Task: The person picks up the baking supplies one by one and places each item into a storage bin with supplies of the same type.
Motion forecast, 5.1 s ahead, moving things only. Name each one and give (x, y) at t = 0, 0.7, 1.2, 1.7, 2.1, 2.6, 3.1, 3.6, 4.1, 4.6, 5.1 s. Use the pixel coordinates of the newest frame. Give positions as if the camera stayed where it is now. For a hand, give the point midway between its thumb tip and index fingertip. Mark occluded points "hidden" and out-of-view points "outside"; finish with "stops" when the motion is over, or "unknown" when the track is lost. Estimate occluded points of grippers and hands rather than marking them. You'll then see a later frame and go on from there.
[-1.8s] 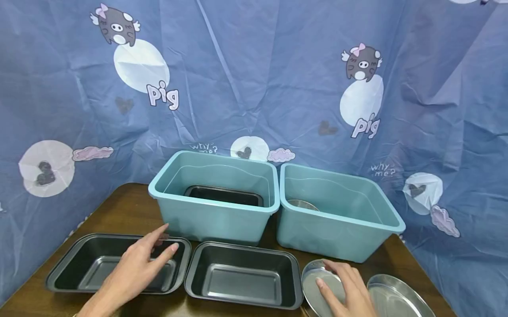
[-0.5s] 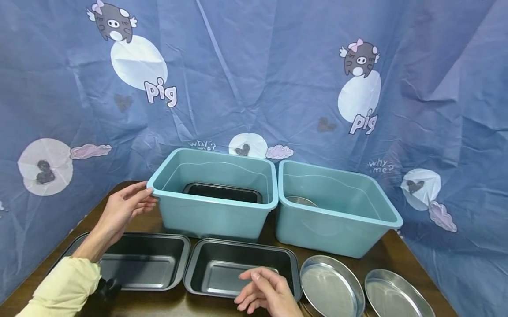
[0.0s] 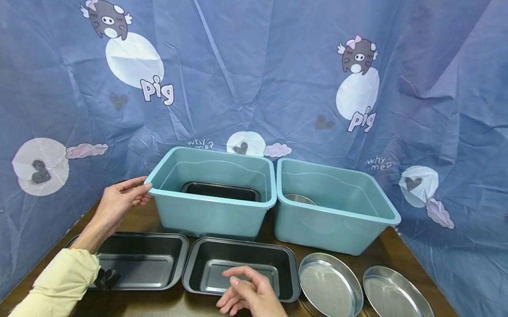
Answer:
right hand: (224, 269) (193, 273) (176, 277) (181, 276) (183, 272) (183, 271) (177, 273) (179, 272) (173, 268) (172, 266) (172, 264)

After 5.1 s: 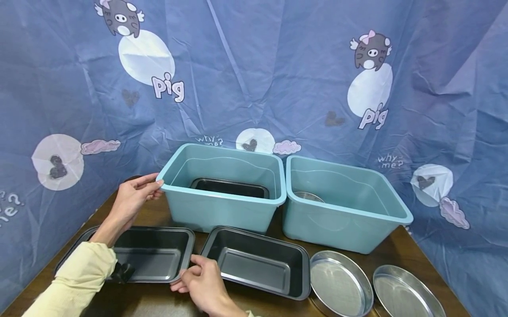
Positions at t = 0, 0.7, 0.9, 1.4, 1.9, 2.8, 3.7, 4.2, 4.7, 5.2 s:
black rectangular loaf pan: (127, 254) (135, 256) (139, 254) (151, 248) (161, 244) (179, 236) (194, 236) (199, 235) (206, 231) (215, 223)
right hand: (183, 259) (196, 251) (198, 248) (204, 244) (212, 241) (232, 236) (249, 239) (255, 240) (264, 238) (273, 233)

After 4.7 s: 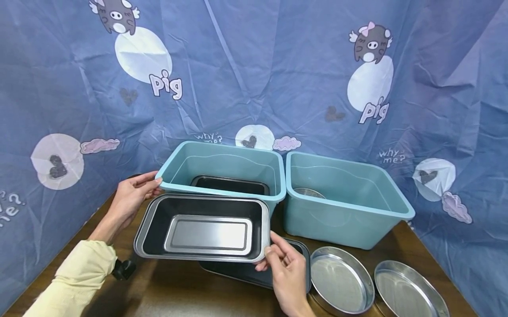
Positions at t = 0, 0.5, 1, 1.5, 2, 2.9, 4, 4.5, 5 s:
black rectangular loaf pan: (204, 229) (212, 220) (218, 214) (226, 202) (233, 189) (237, 175) (239, 167) (236, 169) (239, 177)
right hand: (263, 235) (272, 230) (277, 225) (283, 216) (286, 205) (287, 191) (283, 177) (276, 174) (267, 173)

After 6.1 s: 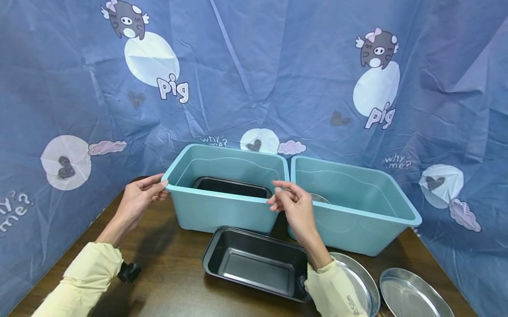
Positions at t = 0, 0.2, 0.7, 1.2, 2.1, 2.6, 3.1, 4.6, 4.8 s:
right hand: (270, 184) (272, 188) (277, 200) (287, 212) (303, 227) (308, 238) (314, 246) (313, 276) (311, 276)

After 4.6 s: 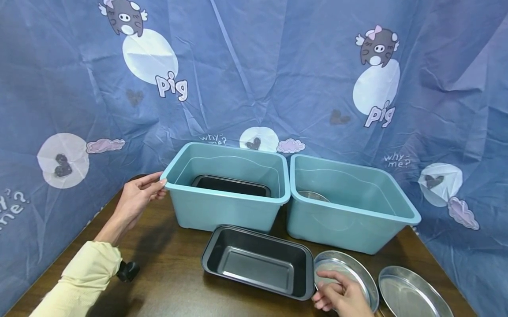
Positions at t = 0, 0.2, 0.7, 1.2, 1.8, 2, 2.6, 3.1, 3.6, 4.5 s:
black rectangular loaf pan: (259, 262) (259, 262) (259, 262) (258, 262) (258, 262) (259, 261) (259, 262) (261, 257) (263, 253) (263, 243)
right hand: (312, 274) (310, 274) (307, 275) (304, 275) (305, 274) (307, 270) (309, 266) (312, 263) (316, 259) (320, 253)

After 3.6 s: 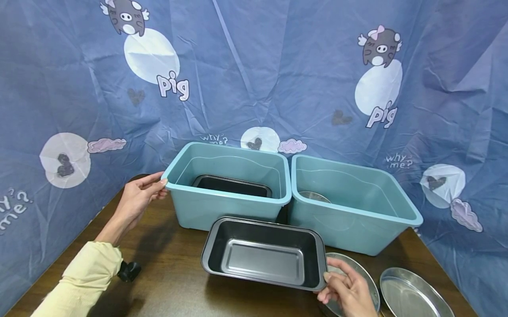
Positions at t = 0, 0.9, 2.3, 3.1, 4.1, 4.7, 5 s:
black rectangular loaf pan: (264, 254) (264, 244) (263, 219) (263, 200) (258, 184) (254, 175) (251, 172)
right hand: (318, 261) (321, 254) (321, 232) (317, 215) (308, 197) (302, 188) (299, 185)

